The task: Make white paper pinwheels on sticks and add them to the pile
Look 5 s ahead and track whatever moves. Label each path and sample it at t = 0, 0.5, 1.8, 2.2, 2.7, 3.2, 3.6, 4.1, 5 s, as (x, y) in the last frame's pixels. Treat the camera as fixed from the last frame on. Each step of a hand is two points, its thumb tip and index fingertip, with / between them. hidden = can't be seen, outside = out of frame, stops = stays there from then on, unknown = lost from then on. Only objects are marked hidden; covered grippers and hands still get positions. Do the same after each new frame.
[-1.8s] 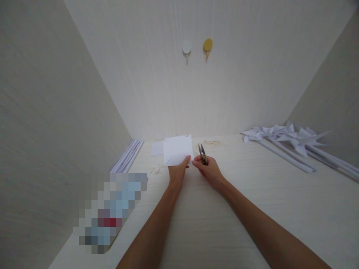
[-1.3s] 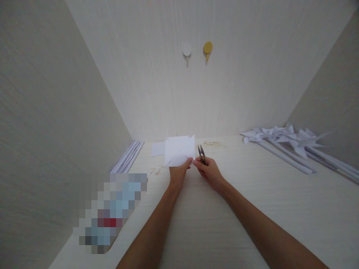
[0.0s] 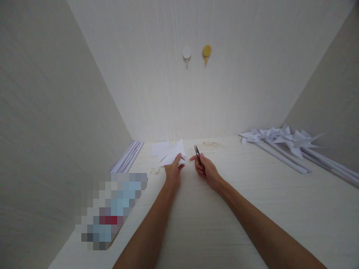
white paper square with diagonal slits: (173, 153) (169, 153) (170, 152) (180, 150) (186, 148) (190, 152) (180, 148) (181, 148) (184, 149)
small metal thread snips: (200, 159) (189, 162) (189, 162) (199, 158) (209, 153) (216, 153) (203, 156) stops
left hand: (182, 154)/(178, 154) (178, 152)/(175, 153) (178, 152)/(175, 153) (190, 156)/(185, 155) (180, 153)/(178, 155) (197, 161)/(193, 159) (189, 156)/(184, 153) (190, 156)/(186, 155) (192, 157)/(188, 154)
right hand: (198, 153)/(192, 161) (189, 163)/(187, 170) (189, 164)/(189, 171) (188, 164)/(193, 166) (197, 157)/(201, 159) (205, 151)/(210, 159) (191, 163)/(192, 162) (189, 164)/(194, 165) (190, 163)/(200, 166)

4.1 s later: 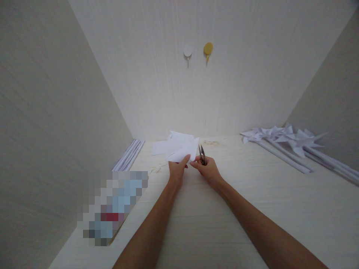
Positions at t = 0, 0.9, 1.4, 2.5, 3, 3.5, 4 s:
white paper square with diagonal slits: (182, 147) (185, 147) (172, 147) (170, 147) (170, 147) (168, 147) (182, 146)
small metal thread snips: (203, 155) (203, 155) (198, 158) (189, 161) (189, 161) (188, 162) (203, 154)
left hand: (190, 155)/(186, 154) (192, 156)/(189, 153) (182, 152)/(179, 152) (180, 151)/(178, 152) (180, 151)/(179, 152) (178, 151)/(176, 151) (189, 153)/(185, 151)
right hand: (190, 162)/(195, 164) (191, 162)/(200, 165) (195, 154)/(191, 160) (188, 162)/(186, 169) (188, 162)/(187, 169) (187, 163)/(187, 170) (191, 160)/(196, 162)

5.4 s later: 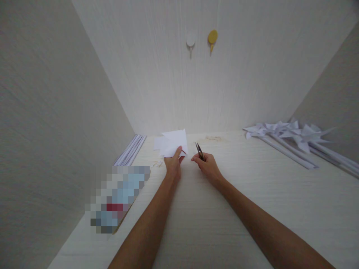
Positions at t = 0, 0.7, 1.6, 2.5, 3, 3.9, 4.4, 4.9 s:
white paper square with diagonal slits: (174, 143) (183, 142) (175, 145) (174, 147) (174, 145) (172, 146) (187, 143) (188, 145)
small metal thread snips: (200, 152) (204, 150) (199, 153) (191, 155) (191, 155) (189, 155) (203, 152) (206, 147)
left hand: (182, 148)/(179, 146) (191, 151)/(187, 148) (184, 147)/(181, 147) (181, 146)/(179, 145) (182, 146)/(179, 146) (179, 146)/(175, 146) (194, 150)/(189, 148) (182, 146)/(179, 146)
right hand: (192, 157)/(193, 161) (192, 155)/(195, 159) (197, 149)/(193, 156) (191, 156)/(189, 165) (190, 156)/(189, 165) (189, 157)/(189, 163) (192, 156)/(199, 162) (198, 149)/(204, 157)

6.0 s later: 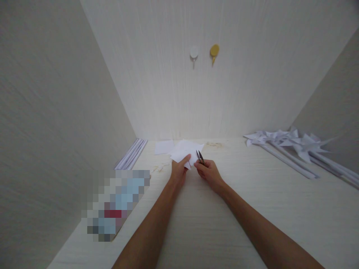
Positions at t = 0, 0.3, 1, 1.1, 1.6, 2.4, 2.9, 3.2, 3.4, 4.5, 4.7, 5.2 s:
white paper square with diagonal slits: (187, 152) (187, 150) (173, 150) (173, 150) (173, 147) (200, 160) (197, 149) (199, 152) (200, 150) (195, 150) (201, 152) (201, 155)
small metal thread snips: (200, 158) (201, 159) (207, 155) (213, 150) (205, 145) (216, 146) stops
left hand: (192, 154)/(187, 149) (192, 155)/(187, 150) (177, 152)/(171, 147) (179, 153)/(172, 147) (180, 152)/(172, 147) (200, 168)/(197, 175) (200, 158)/(196, 154) (201, 158)/(193, 154) (199, 158)/(192, 152) (196, 157)/(178, 147) (199, 159)/(182, 148) (196, 155)/(186, 149)
right hand: (193, 164)/(199, 170) (192, 166)/(198, 170) (202, 156)/(200, 157) (211, 151)/(208, 153) (210, 148)/(207, 148) (209, 159)/(209, 164) (203, 164)/(203, 165) (203, 163)/(202, 167) (202, 164)/(201, 169) (198, 173)/(199, 172) (218, 154)/(215, 158) (209, 160)/(211, 161)

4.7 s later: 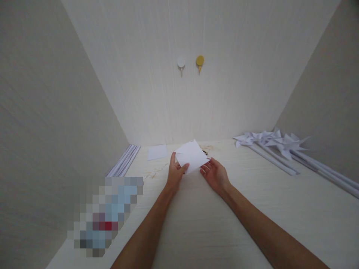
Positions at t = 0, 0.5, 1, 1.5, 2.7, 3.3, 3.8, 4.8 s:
white paper square with diagonal slits: (192, 155) (192, 159) (186, 157) (187, 155) (186, 156) (194, 157) (186, 161) (172, 158)
left hand: (190, 163)/(175, 152) (187, 159)/(178, 153) (191, 163)/(184, 153) (192, 163)/(186, 155) (190, 162)/(184, 156) (188, 161)/(175, 154) (189, 161)/(186, 159) (175, 158)/(171, 156)
right hand: (208, 157)/(205, 161) (199, 163)/(201, 164) (194, 169)/(197, 165) (192, 172)/(194, 169) (189, 178)/(195, 170) (200, 163)/(199, 161) (192, 169)/(193, 167) (190, 177)/(193, 172)

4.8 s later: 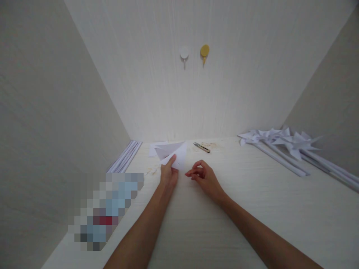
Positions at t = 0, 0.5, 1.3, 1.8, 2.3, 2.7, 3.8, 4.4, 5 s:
white paper square with diagonal slits: (173, 155) (187, 159) (187, 157) (197, 161) (196, 166) (195, 166) (195, 165) (187, 159) (186, 158)
left hand: (176, 155)/(172, 153) (189, 158)/(184, 157) (185, 156)/(183, 153) (194, 164)/(193, 161) (197, 169)/(195, 163) (198, 169)/(195, 163) (195, 166)/(193, 161) (187, 159)/(184, 157) (184, 158)/(181, 157)
right hand: (191, 175)/(195, 170) (194, 173)/(190, 168) (194, 167)/(193, 169) (202, 162)/(203, 165) (202, 164)/(204, 167) (203, 164)/(204, 168) (199, 166)/(200, 167) (202, 162)/(205, 163) (204, 162)/(207, 162)

